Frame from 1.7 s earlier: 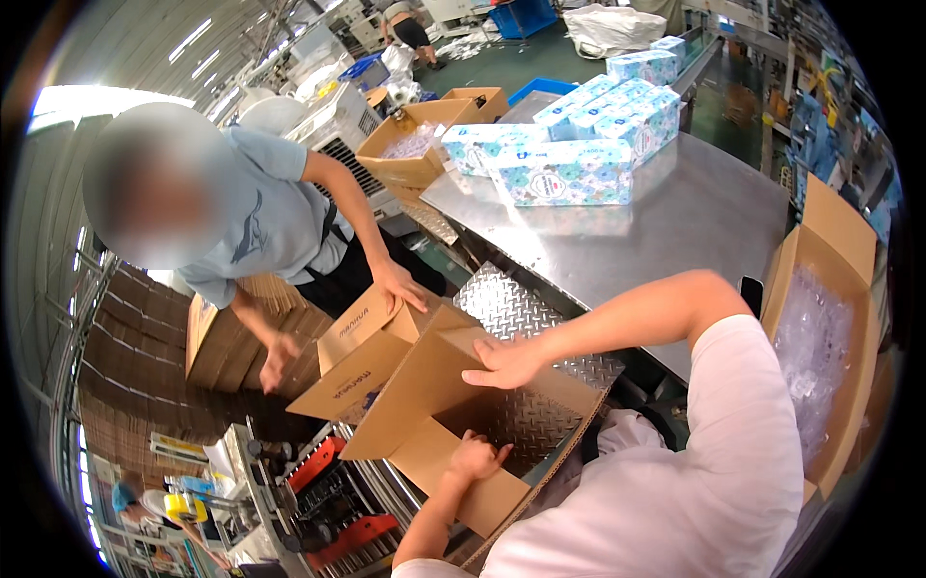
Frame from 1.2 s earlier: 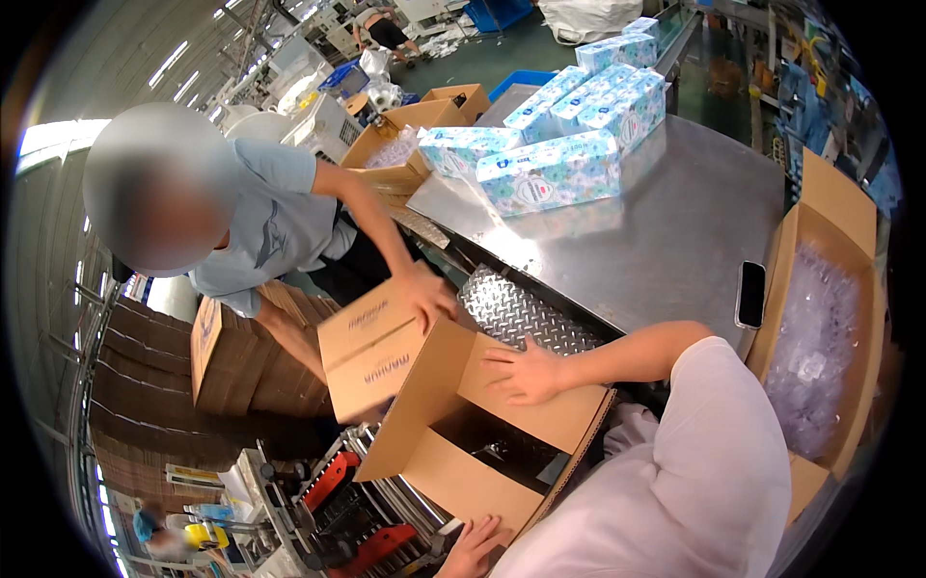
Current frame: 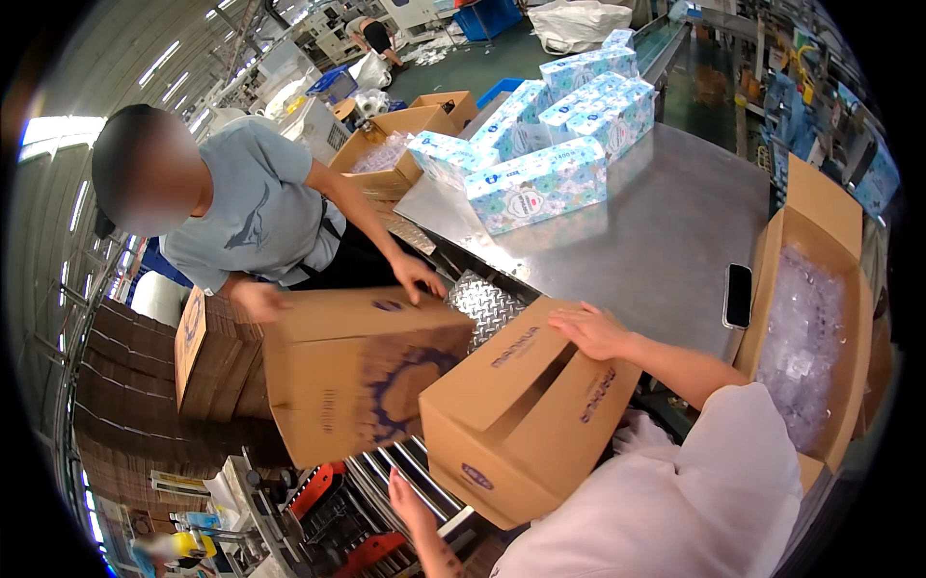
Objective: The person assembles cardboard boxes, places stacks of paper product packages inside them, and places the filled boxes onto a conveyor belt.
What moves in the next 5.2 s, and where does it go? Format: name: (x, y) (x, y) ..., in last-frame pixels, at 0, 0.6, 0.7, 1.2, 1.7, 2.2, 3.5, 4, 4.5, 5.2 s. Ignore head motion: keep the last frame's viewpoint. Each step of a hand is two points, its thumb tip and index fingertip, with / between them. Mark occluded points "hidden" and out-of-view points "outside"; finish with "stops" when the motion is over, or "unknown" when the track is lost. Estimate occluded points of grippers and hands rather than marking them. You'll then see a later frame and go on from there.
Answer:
brown cardboard box: (524, 412) (450, 483) (453, 496) (454, 479) (480, 444) (492, 426) (501, 379) stops
three blue floral tissue packs: (572, 147) (572, 147) (572, 147) (572, 147) (572, 147) (572, 147) (594, 120) (606, 155) (636, 200) (545, 275)
left hand: (400, 482)/(396, 469) (398, 575)/(377, 562) (437, 575)/(411, 564) (556, 548)/(545, 526) (451, 521)/(448, 515) (468, 488)/(460, 479) (447, 475)/(428, 476) (580, 301)/(572, 265) (597, 204)/(580, 199) (550, 381)/(485, 322)
right hand: (564, 326)/(551, 323) (533, 369)/(521, 399) (533, 381)/(534, 394) (498, 457)/(457, 430) (545, 385)/(520, 374) (558, 393)/(559, 384) (550, 99)/(554, 101) (549, 168)/(553, 172) (700, 157)/(696, 164) unknown

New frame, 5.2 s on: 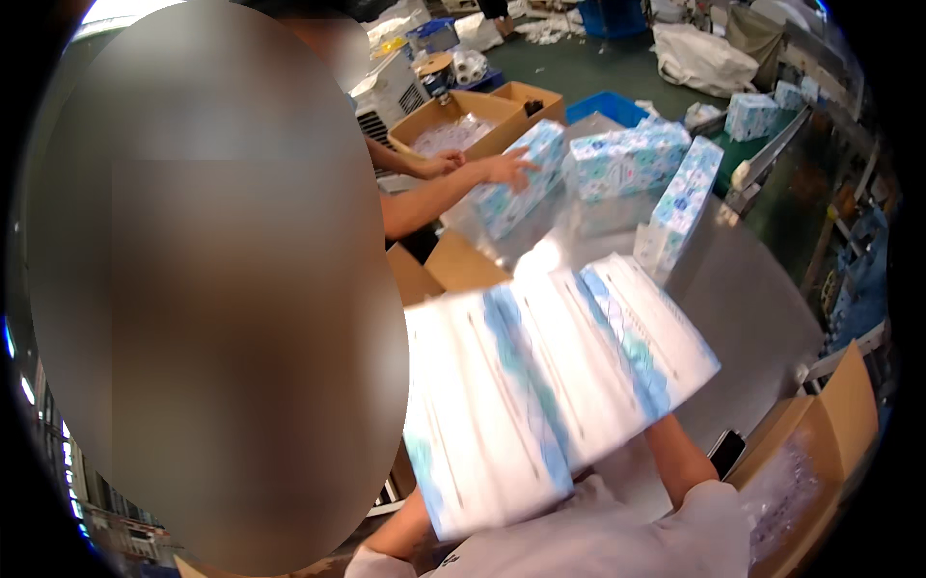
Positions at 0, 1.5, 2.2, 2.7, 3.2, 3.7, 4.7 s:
three blue floral tissue packs: (543, 390) (485, 453) (488, 444) stops
left hand: (492, 487)/(466, 402) (451, 403)/(433, 407) (478, 409)/(454, 402) (501, 411)/(505, 406) (398, 437)/(387, 428) (411, 442)/(399, 438) (477, 433)/(474, 446)

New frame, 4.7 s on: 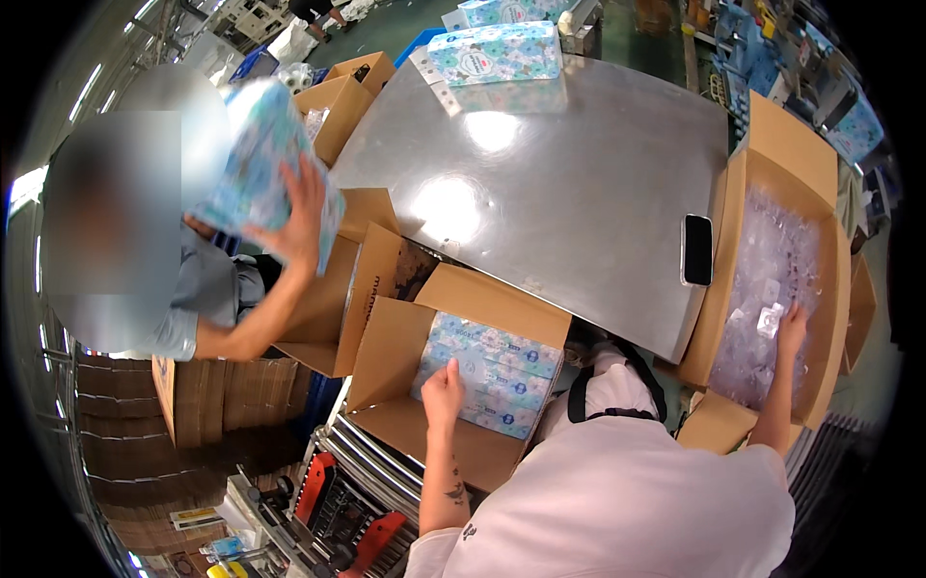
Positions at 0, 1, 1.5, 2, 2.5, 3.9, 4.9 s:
three blue floral tissue packs: hidden (478, 50) (481, 73) stops
small clear plastic hook: (771, 319) hidden hidden hidden (430, 361) hidden hidden
left hand: (453, 363)/(460, 378) (501, 418)/(486, 417) (79, 292)/(77, 297) (269, 370)/(260, 371) (368, 443)/(331, 430) (564, 571)/(538, 560) (497, 450)/(450, 451)
right hand: (792, 303)/(799, 301) (493, 67)/(496, 57) (544, 102)/(536, 93) (528, 78)/(524, 69) (504, 244)/(496, 232) (661, 447)/(657, 427) (691, 383)/(694, 363)

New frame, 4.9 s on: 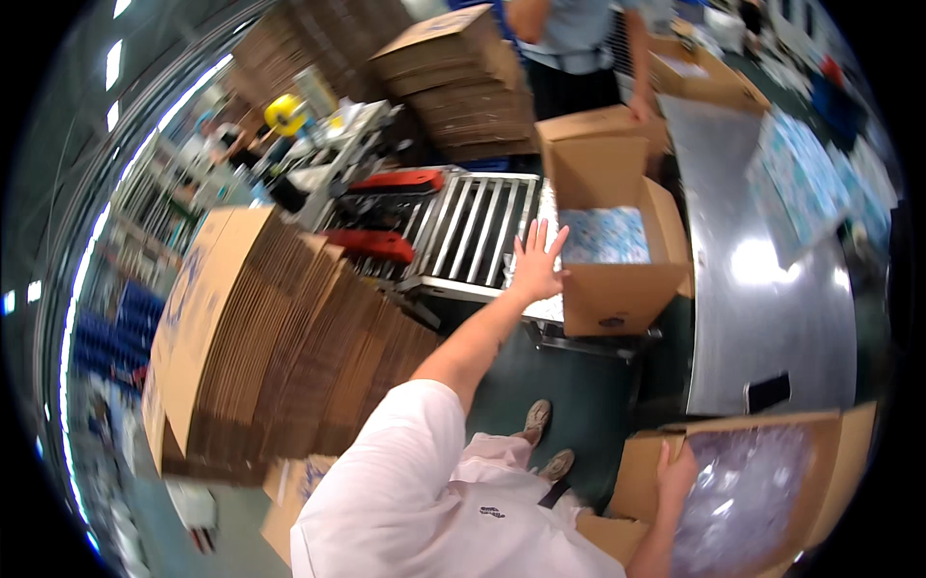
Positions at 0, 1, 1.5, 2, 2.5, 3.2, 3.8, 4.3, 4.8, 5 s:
brown cardboard box: (615, 246) (613, 241) (621, 234) (623, 222) stops
three blue floral tissue packs: (799, 181) (799, 181) (799, 181) (790, 181) (770, 186) (747, 250) (742, 259) (656, 174) (616, 202) (618, 221)
left hand: (571, 278)/(566, 231) (561, 288)/(550, 284) (549, 300)/(545, 295) (544, 307)/(548, 287) (547, 300)/(541, 276) (698, 304)/(724, 282) (706, 210)/(718, 241) (609, 202)/(612, 195) (581, 182)/(572, 158) (605, 185)/(594, 183)
right hand: (667, 446)/(682, 443) (694, 395)/(703, 387) (766, 218)/(779, 210) (799, 172)/(807, 180) (795, 153)/(793, 167) (713, 189)/(714, 197) (779, 293)/(762, 287) (754, 222)/(737, 214) (676, 210)/(674, 205) (618, 196)/(626, 182)

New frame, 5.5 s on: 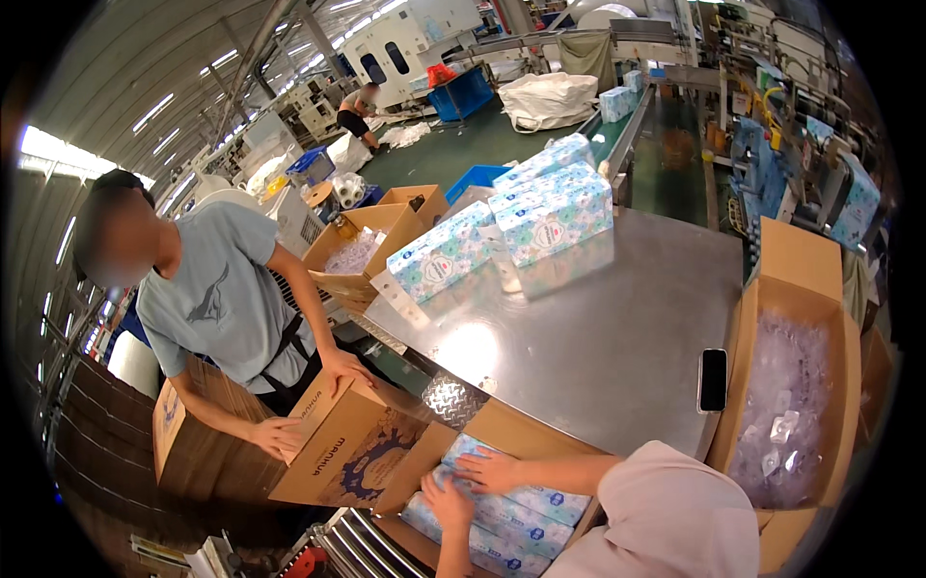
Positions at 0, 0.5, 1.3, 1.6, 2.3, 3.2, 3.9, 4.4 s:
brown cardboard box: (499, 499) (488, 505) (499, 499) (501, 512) (493, 571) outside outside outside
three blue floral tissue packs: (499, 513) (477, 521) (477, 521) (478, 538) hidden hidden hidden hidden
left hand: (454, 489)/(441, 483) (518, 559)/(496, 541) (437, 475)/(425, 475) (423, 512)/(426, 520) outside (349, 570)/(329, 567) outside outside
right hand: (469, 490)/(454, 476) (438, 496)/(421, 475) (538, 495)/(536, 489) (587, 468)/(587, 465) (562, 495)/(553, 492) (365, 543)/(374, 535) (649, 543)/(653, 535) (663, 556)/(658, 549)

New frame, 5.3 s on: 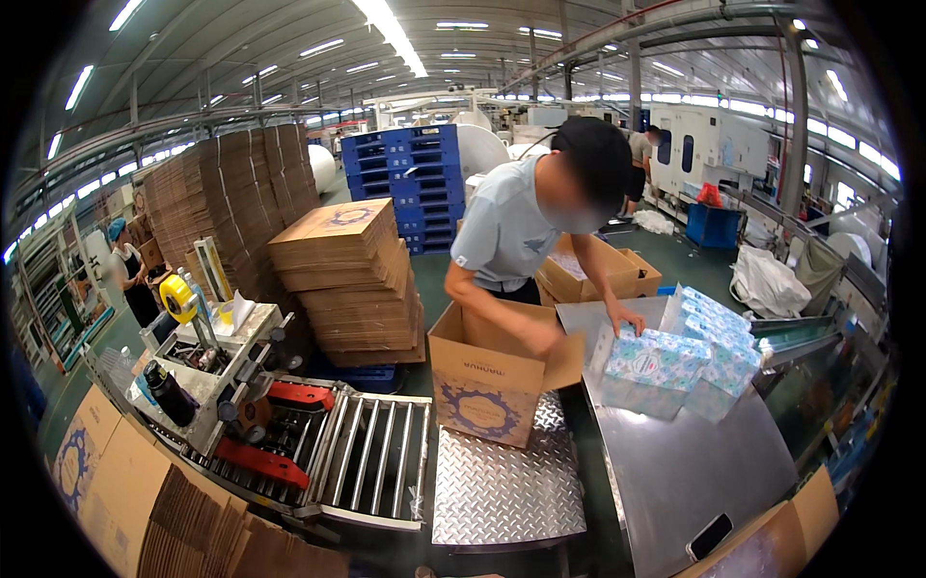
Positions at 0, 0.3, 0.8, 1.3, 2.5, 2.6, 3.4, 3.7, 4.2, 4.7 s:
left hand: outside (469, 577)/(469, 576) outside outside outside outside outside outside outside outside
right hand: outside/(518, 574) (513, 561)/(508, 556) (515, 562)/(510, 558) outside outside outside outside outside outside outside

